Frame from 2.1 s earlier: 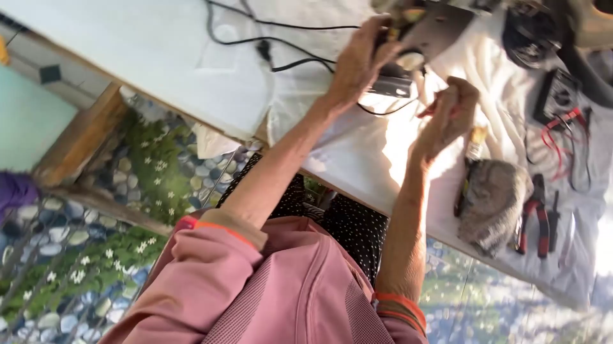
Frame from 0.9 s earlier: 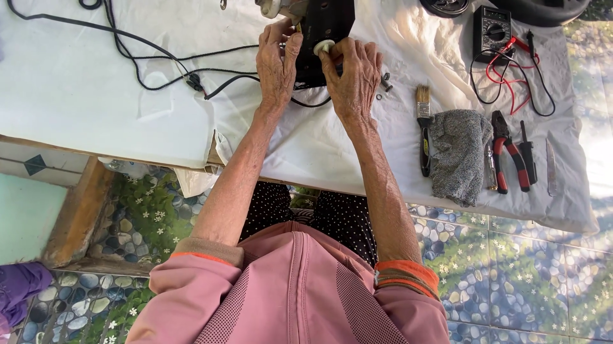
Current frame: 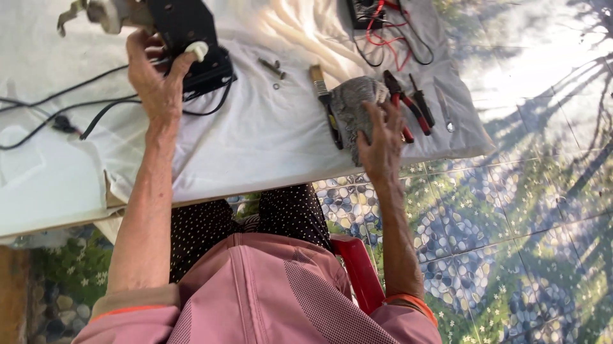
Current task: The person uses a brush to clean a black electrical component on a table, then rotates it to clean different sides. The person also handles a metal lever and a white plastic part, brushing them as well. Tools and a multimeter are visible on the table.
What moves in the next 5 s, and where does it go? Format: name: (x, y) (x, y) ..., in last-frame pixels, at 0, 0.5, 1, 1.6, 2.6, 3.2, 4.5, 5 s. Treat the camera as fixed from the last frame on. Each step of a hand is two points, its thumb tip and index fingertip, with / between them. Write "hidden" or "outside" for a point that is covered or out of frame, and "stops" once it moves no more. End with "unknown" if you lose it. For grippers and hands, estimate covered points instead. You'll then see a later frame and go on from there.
black fan base assembly with white knob: (189, 40) (189, 33) (190, 36) (188, 36) (186, 38) (185, 37) (179, 35) (170, 35)
paintbrush with dark handle: (326, 103) (326, 103) (322, 96) (341, 96) (332, 74) (278, 0) (226, 13) (203, 16)
left hand: (193, 49)/(154, 31) (195, 48)/(158, 29) (193, 48)/(157, 28) (191, 48)/(156, 31) (189, 49)/(153, 32) (195, 61)/(154, 36) (187, 54)/(147, 24) (192, 63)/(139, 16)
right hand: (361, 132)/(363, 102) (355, 127)/(366, 94) (322, 121)/(331, 114) (349, 116)/(355, 108) (342, 99)/(336, 102) (301, 24)/(300, 9) (189, 23)/(206, 16) (175, 22)/(178, 22)

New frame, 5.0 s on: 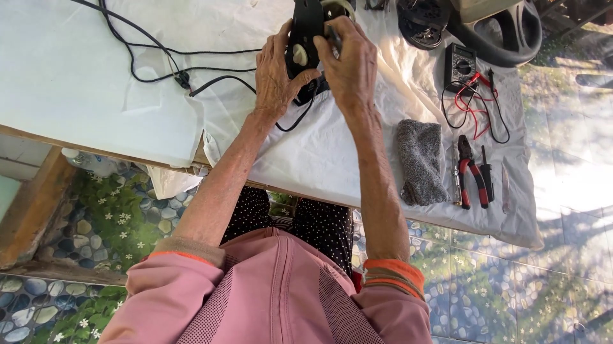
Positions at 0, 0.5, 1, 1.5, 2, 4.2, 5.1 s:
paintbrush with dark handle: (332, 38) (401, 66) (361, 68) (382, 83) (393, 37) hidden (376, 85)
right hand: (320, 38)/(324, 39) (444, 49)/(416, 58) (389, 63)/(374, 70) (408, 93)/(393, 93) (432, 39)/(416, 42) outside (404, 81)/(388, 87)

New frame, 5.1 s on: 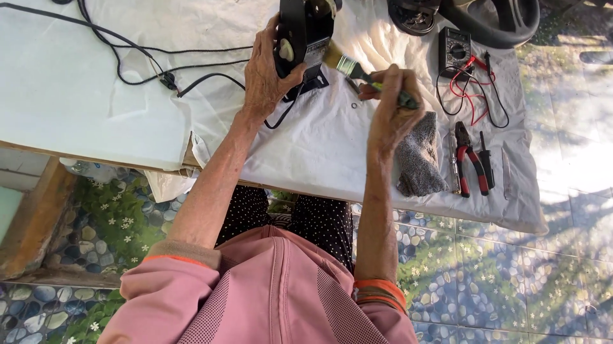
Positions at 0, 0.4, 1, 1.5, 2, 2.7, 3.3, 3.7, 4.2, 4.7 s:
paintbrush with dark handle: (364, 75) (324, 100) (328, 94) (359, 85) (347, 68) (308, 86) (299, 85) (370, 69) (355, 77) (342, 57)
right hand: (392, 69)/(377, 76) (338, 93)/(333, 105) (329, 90)/(335, 101) (367, 84)/(368, 91) (373, 66)/(371, 73) (306, 110)/(302, 101) (304, 111)/(294, 99) (378, 76)/(376, 70) (379, 65)/(365, 68) (351, 52)/(347, 56)

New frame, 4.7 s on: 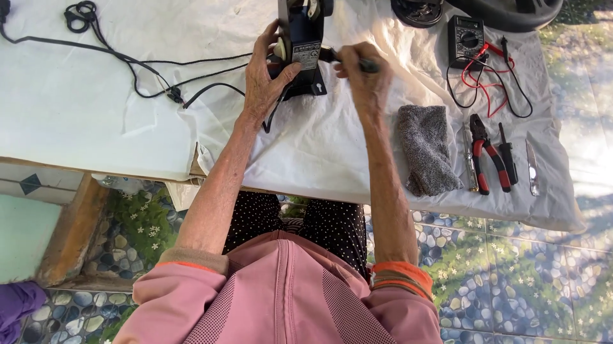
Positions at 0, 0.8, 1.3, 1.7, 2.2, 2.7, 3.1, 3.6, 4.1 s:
black fan base assembly with white knob: (304, 38) (305, 53) (304, 51) (304, 49) (303, 48) (302, 38) (303, 36) (297, 33) (299, 38)
paintbrush with dark handle: (337, 57) (343, 85) (367, 75) (351, 84) (357, 66) (345, 68) (346, 72) (353, 65) (341, 65)
left hand: (298, 62)/(276, 22) (300, 65)/(282, 34) (298, 65)/(279, 35) (297, 65)/(278, 32) (297, 64)/(274, 29) (296, 63)/(275, 22) (297, 65)/(276, 25) (287, 60)/(277, 22) (287, 57)/(278, 21)
right hand: (345, 52)/(343, 56) (346, 90)/(341, 87) (379, 70)/(373, 76) (363, 73)/(361, 84) (369, 57)/(361, 65) (358, 56)/(348, 64) (360, 57)/(350, 66) (379, 58)/(361, 62) (346, 64)/(341, 67)

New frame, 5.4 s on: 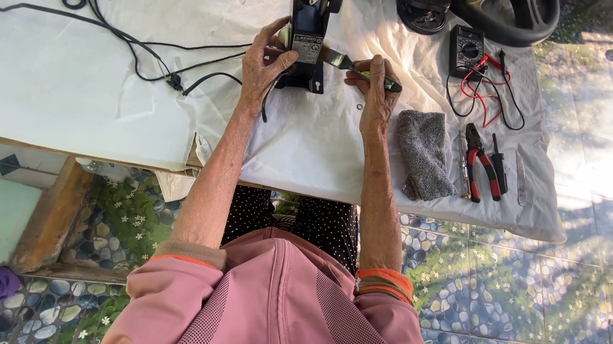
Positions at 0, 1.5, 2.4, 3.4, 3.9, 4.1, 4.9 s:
paintbrush with dark handle: (354, 67) (269, 89) (356, 73) (356, 62) (354, 68) stops
left hand: (296, 52)/(286, 20) (267, 37)/(280, 31) (277, 38)/(280, 33) (281, 39)/(282, 32) (288, 41)/(283, 36) (288, 41)/(283, 37) (289, 41)/(287, 38)
right hand: (381, 59)/(362, 67) (261, 87)/(269, 91) (382, 84)/(364, 85) (386, 62)/(367, 67) (385, 65)/(366, 68) (385, 65)/(367, 68) (388, 63)/(371, 66)

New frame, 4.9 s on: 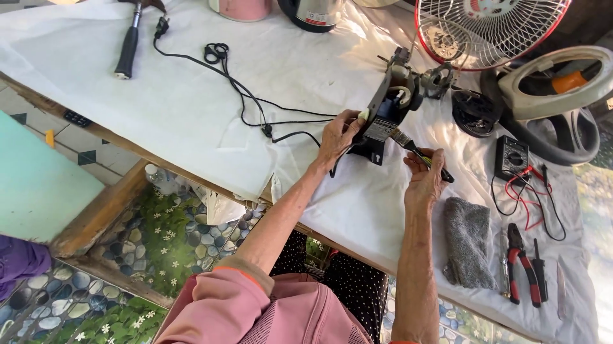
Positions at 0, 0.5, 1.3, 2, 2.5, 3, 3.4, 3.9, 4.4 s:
paintbrush with dark handle: (416, 150) (416, 145) (414, 147) (417, 150) (416, 149) (436, 150) (435, 147) (433, 149) (429, 150)
right hand: (444, 152)/(428, 152) (444, 148)/(427, 148) (443, 148)/(425, 150) (445, 152)/(428, 152) (446, 152)/(428, 152) (469, 164)/(449, 159) (470, 161)/(449, 157) (466, 160)/(447, 155) (462, 159)/(443, 155)

